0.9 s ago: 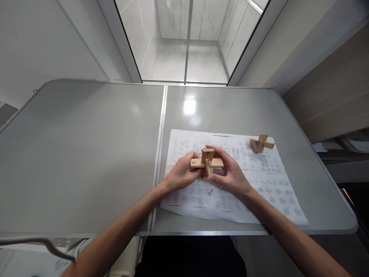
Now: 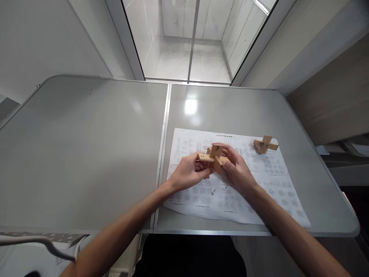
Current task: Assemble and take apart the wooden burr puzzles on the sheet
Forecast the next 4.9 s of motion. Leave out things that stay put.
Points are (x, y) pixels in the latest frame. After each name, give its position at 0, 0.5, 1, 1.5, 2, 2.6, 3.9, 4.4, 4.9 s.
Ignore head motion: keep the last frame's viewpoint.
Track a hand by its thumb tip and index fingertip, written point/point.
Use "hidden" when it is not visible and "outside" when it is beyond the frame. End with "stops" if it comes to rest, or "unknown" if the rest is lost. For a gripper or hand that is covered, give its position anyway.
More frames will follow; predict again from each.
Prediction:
flat slotted wooden puzzle slat: (212, 159) (213, 155) (243, 138) (254, 142) (263, 140) (259, 137) stops
flat notched wooden puzzle slat: (216, 152) (219, 148) (240, 141) (249, 138) (256, 139) (258, 135) stops
flat wooden puzzle slat with keyhole notch: (217, 164) (220, 157) (240, 134) (250, 143) (257, 136) (258, 141) stops
left hand: (217, 171)/(210, 166) (217, 168)/(212, 162) (215, 164)/(210, 165) (214, 164)/(210, 165) (214, 165)/(210, 167) (214, 163)/(210, 166) (211, 157)/(207, 162) stops
right hand: (220, 162)/(213, 146) (216, 163)/(213, 146) (261, 134)/(233, 137) (268, 135)/(241, 136) (256, 139)/(255, 133) (238, 146)/(239, 141) (233, 146)/(237, 147) (233, 146)/(237, 146) (236, 149)/(247, 154)

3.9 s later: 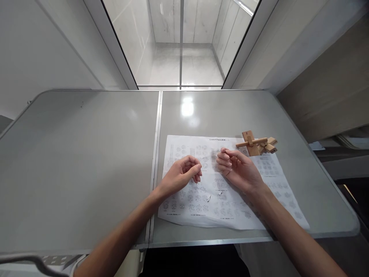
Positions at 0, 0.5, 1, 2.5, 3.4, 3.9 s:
left hand: (204, 166)/(200, 171) (204, 165)/(199, 171) (202, 165)/(200, 169) (199, 163)/(197, 167) stops
right hand: (225, 153)/(229, 153) (225, 152)/(229, 152) (229, 155)/(240, 159) (262, 156)/(271, 136) (259, 152)/(276, 138) (259, 155)/(284, 131)

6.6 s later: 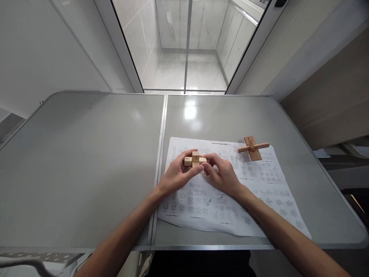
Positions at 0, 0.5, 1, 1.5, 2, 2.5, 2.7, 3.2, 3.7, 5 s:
pale notched wooden puzzle bar: (195, 160) (198, 161) (199, 164) (199, 166) (202, 171) (201, 171) (201, 172) (186, 157) (178, 154) (177, 151)
pale notched wooden puzzle bar: (195, 156) (197, 156) (200, 159) (200, 161) (207, 169) (207, 167) (207, 168) (212, 157) (215, 151) (197, 165)
pale numbered wooden puzzle bar: (194, 161) (196, 162) (194, 164) (194, 166) (196, 171) (196, 170) (196, 171) (204, 164) (207, 157) (203, 170)
left hand: (204, 165)/(200, 152) (205, 170)/(198, 150) (208, 176)/(200, 151) (208, 180)/(201, 152) (213, 190)/(206, 156) (215, 190)/(207, 158) (215, 190)/(206, 158) (199, 168)/(186, 145) (185, 157)/(177, 140) (203, 169)/(201, 171)
right hand: (203, 164)/(202, 162) (203, 165)/(204, 169) (204, 164)/(208, 175) (205, 166)/(209, 178) (203, 168)/(215, 182) (203, 168)/(218, 182) (203, 168)/(218, 181) (210, 161)/(218, 173) (214, 154)/(219, 170) (202, 166)/(207, 180)

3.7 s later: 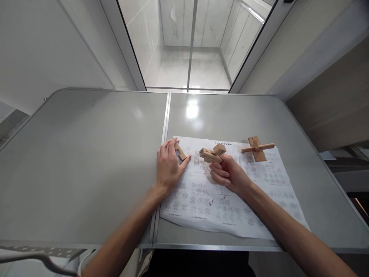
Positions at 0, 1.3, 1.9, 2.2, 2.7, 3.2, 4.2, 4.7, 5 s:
pale notched wooden puzzle bar: (180, 152) (181, 149) (181, 149) (181, 149) (181, 149) (181, 149) (184, 150) (187, 156) hidden
pale notched wooden puzzle bar: (219, 150) (199, 164) (199, 164) (197, 159) (197, 158) (178, 151) (188, 155) (192, 157) (188, 155)
pale numbered wooden puzzle bar: (210, 156) (205, 169) (204, 169) (198, 171) (198, 175) (201, 157) (197, 156) (189, 149) hidden
left hand: (188, 156)/(179, 138) (206, 169)/(204, 170) (205, 168)/(203, 169) (202, 162)/(199, 168) (202, 162)/(199, 165) (181, 142)/(179, 153) (187, 153)/(183, 142) (193, 162)/(193, 143) (189, 158)/(191, 143)
right hand: (218, 154)/(222, 170) (206, 165)/(210, 179) (204, 166)/(211, 179) (201, 176)/(204, 181) (201, 180)/(194, 175) (207, 165)/(206, 161) (205, 166)/(202, 159) (205, 168)/(199, 162) (231, 144)/(222, 150)

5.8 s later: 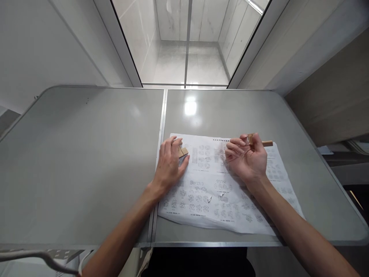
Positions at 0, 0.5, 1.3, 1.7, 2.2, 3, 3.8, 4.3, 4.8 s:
flat slotted wooden puzzle slat: (263, 144) (250, 141) (209, 165) (207, 174) (202, 168) (201, 164) stops
flat notched wooden puzzle slat: (255, 139) (255, 137) (207, 159) (199, 174) (197, 172) (195, 166) stops
flat wooden puzzle slat with keyhole notch: (251, 139) (249, 141) (203, 161) (203, 170) (201, 166) (200, 166) stops
left hand: (187, 156)/(185, 140) (187, 156)/(186, 140) (206, 179)/(207, 149) (208, 182)/(215, 158) (207, 182)/(205, 152) (206, 181)/(201, 151) (205, 182)/(201, 155) stops
right hand: (262, 129)/(242, 142) (239, 136)/(236, 144) (206, 168)/(206, 174) (206, 174)/(205, 179) (212, 171)/(212, 176) (205, 165)/(206, 165) stops

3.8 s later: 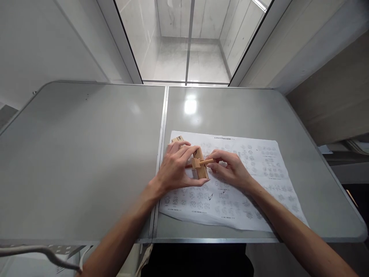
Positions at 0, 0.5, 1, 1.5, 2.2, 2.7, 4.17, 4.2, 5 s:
flat slotted wooden puzzle slat: (202, 162) (201, 163) (201, 162) (201, 164) (203, 161) (204, 162) (197, 156) (197, 157) (199, 164)
flat notched wooden puzzle slat: (197, 164) (196, 164) (194, 163) (194, 163) (197, 154) (199, 155) (196, 154) stops
flat wooden puzzle slat with keyhole notch: (201, 165) (200, 165) (199, 165) (199, 163) (202, 166) (203, 166) (207, 152) stops
left hand: (206, 179)/(202, 152) (206, 179)/(202, 153) (205, 179)/(201, 153) (203, 176)/(200, 151) (203, 167)/(203, 143) (202, 167)/(205, 144) (202, 167)/(197, 140) (203, 168)/(198, 141) (202, 167)/(200, 141)
right hand: (208, 163)/(208, 165) (207, 163)/(206, 164) (208, 162)/(207, 163) (206, 165)/(205, 166) (199, 173)/(205, 148) (201, 175)/(208, 148) (211, 157)/(206, 152) (211, 158)/(206, 154) (213, 162)/(207, 164)

